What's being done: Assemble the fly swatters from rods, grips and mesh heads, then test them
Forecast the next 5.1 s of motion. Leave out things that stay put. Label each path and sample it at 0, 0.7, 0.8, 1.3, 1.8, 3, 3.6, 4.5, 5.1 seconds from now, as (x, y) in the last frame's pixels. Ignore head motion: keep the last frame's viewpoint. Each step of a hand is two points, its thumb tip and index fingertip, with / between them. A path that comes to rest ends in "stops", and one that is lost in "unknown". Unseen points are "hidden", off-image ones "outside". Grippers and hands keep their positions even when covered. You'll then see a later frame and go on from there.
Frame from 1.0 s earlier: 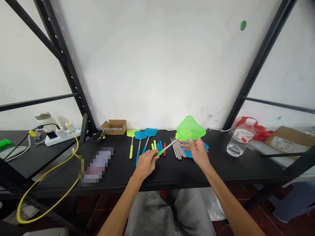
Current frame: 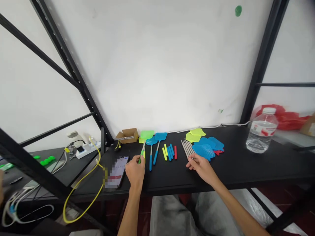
green fly swatter: (144, 146) (141, 152) stops
yellow grip: (164, 154) (164, 154) (164, 154) (164, 150) (167, 149) (173, 150) (170, 150) (158, 146) (161, 154)
metal rod: hidden hidden hidden hidden hidden (189, 133) (182, 136) (151, 131) (150, 143)
yellow mesh head: (193, 138) (193, 138) (193, 138) (193, 138) (193, 138) (193, 138) (193, 138) (183, 125) (175, 115)
left hand: (142, 157)/(142, 158) (162, 156)/(159, 157) (165, 156)/(162, 158) (164, 154)/(162, 156) (165, 154)/(165, 156) (168, 156)/(169, 157) (165, 154)/(168, 155) (161, 152)/(163, 150) (165, 156)/(167, 159)
right hand: (189, 158)/(188, 160) (190, 158)/(189, 161) (190, 158)/(189, 161) (207, 151)/(206, 153) (186, 154)/(188, 152) (179, 139)/(180, 141) (174, 145)/(174, 142) (189, 136)/(191, 134) (178, 122)/(175, 121)

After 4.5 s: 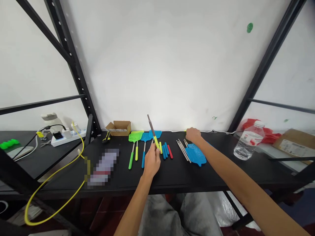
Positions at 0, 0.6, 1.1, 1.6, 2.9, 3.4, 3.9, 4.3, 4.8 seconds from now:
yellow grip: (157, 142) (159, 151) (168, 156) (169, 157) hidden (170, 155) (167, 151) (147, 148) (148, 152)
metal rod: (151, 125) (148, 138) (168, 140) (169, 145) hidden (177, 144) (175, 142) (145, 141) (152, 142)
yellow mesh head: (184, 123) (180, 112) (175, 114) (179, 117) hidden (191, 127) (181, 133) (144, 129) (154, 135)
left hand: (158, 148)/(161, 147) (163, 153)/(164, 156) (169, 161)/(167, 164) (169, 161)/(167, 166) unknown
right hand: (185, 136)/(187, 135) (181, 120)/(177, 119) (175, 122)/(175, 122) (179, 126)/(180, 128) (180, 152)/(175, 154) unknown

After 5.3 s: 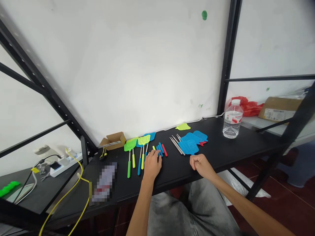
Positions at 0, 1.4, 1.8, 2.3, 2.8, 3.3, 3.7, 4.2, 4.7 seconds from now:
yellow grip: (154, 148) (157, 152) (158, 151) (159, 151) (161, 155) stops
metal rod: hidden (183, 146) (183, 148) (180, 148) (181, 151) (180, 152) (178, 156) (178, 157) (177, 159)
left hand: (160, 155)/(161, 151) (158, 157)/(159, 150) (158, 157)/(158, 151) (152, 155)/(156, 148) (153, 153)/(157, 149) stops
right hand: (197, 166)/(196, 170) (175, 154)/(173, 154) (175, 153)/(173, 156) (175, 153)/(180, 143) (174, 154)/(188, 141) (178, 149)/(176, 149) (177, 152)/(186, 138) (175, 154)/(184, 138) (174, 155)/(180, 140)

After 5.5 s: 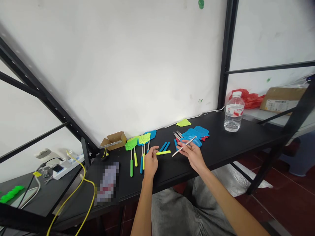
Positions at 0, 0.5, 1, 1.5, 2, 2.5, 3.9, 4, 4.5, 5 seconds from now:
yellow grip: (163, 153) (165, 154) (166, 154) (169, 156) (167, 158) (164, 156) stops
left hand: (155, 150)/(159, 148) (158, 151)/(162, 148) (158, 151)/(163, 149) (163, 153)/(166, 151) (170, 159)/(172, 157) (166, 155)/(168, 155) (164, 155)/(167, 157) (163, 155)/(167, 157) (165, 155)/(168, 155) (166, 155)/(169, 154)
right hand: (183, 143)/(183, 140) (186, 141)/(186, 143) (188, 140)/(188, 143) (187, 141)/(185, 143) (188, 141)/(186, 143) (185, 142)/(183, 142) (181, 145)/(178, 147) (181, 145)/(177, 147) (179, 147)/(176, 149) (176, 151)/(173, 148)

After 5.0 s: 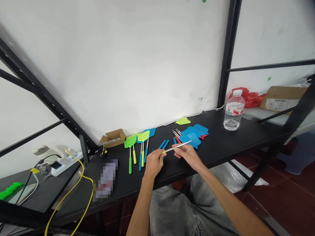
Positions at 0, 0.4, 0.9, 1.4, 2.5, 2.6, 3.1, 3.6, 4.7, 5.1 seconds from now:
metal rod: (178, 146) (173, 141) (168, 143) (168, 141) (168, 143) (168, 143) (171, 145) (171, 144) (172, 147) (171, 148)
yellow mesh head: (183, 121) (183, 121) (183, 121) (183, 121) (178, 123) (180, 121) (194, 137) (194, 136) (193, 140) (192, 141)
right hand: (175, 149)/(172, 146) (182, 144)/(186, 132) (178, 148)/(176, 137) (186, 123)/(188, 121) (178, 123)/(182, 121) (180, 119)/(184, 118) (197, 135)/(204, 142) (199, 135)/(205, 142) (197, 138)/(202, 145) (196, 139)/(201, 146)

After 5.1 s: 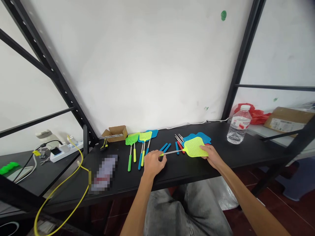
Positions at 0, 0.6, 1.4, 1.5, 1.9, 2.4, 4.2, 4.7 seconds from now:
yellow grip: (161, 155) (162, 156) (151, 146) (144, 149) (146, 151) (142, 156) stops
metal rod: (174, 151) (174, 154) (156, 137) (147, 137) (150, 142) (153, 145) stops
yellow mesh head: (195, 147) (196, 148) (166, 122) (151, 124) (156, 133) (163, 137) stops
metal rod: hidden hidden hidden hidden hidden hidden (201, 142) (209, 173)
left hand: (164, 155)/(164, 156) (165, 157)/(165, 158) (152, 151)/(154, 142) (147, 153)/(147, 144) (152, 155)/(149, 151) (162, 155)/(164, 152) (158, 152)/(161, 149) (159, 152)/(164, 149)
right hand: (199, 146)/(204, 154) (199, 146)/(203, 154) (201, 142)/(196, 147) (201, 143)/(197, 147) (200, 143)/(197, 149) (197, 146)/(197, 149) (216, 142)/(213, 144) (191, 149)/(187, 154)

